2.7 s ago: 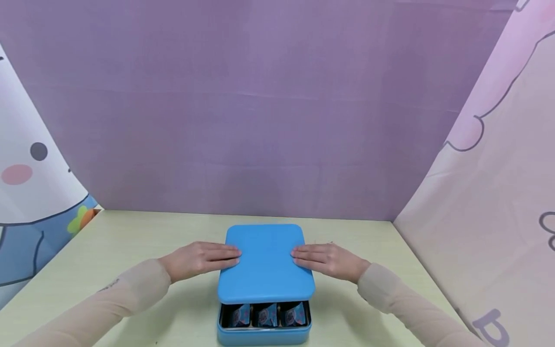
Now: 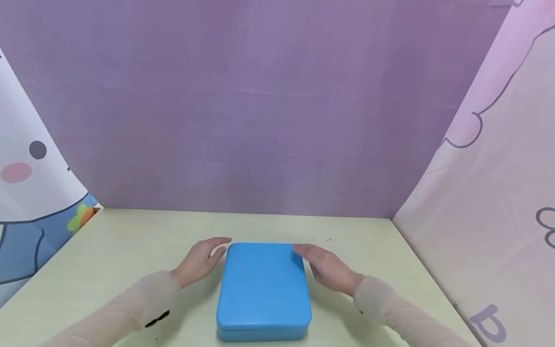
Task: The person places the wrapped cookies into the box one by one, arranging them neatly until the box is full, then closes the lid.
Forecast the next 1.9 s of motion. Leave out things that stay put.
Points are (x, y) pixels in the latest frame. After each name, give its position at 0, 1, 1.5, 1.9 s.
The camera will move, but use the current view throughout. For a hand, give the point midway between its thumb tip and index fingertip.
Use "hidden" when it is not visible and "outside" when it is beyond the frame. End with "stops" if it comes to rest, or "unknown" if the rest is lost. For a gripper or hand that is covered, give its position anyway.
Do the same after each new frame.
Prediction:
right hand: (298, 257) (290, 245) stops

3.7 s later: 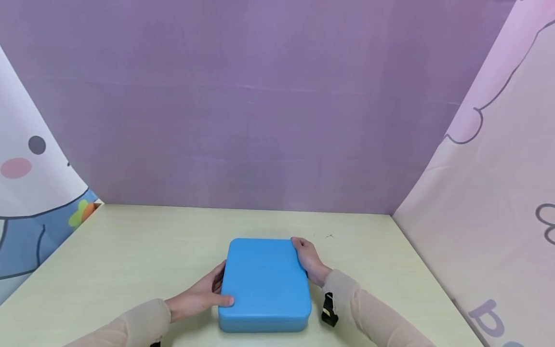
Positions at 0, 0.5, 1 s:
right hand: (291, 240) (296, 270) (299, 279)

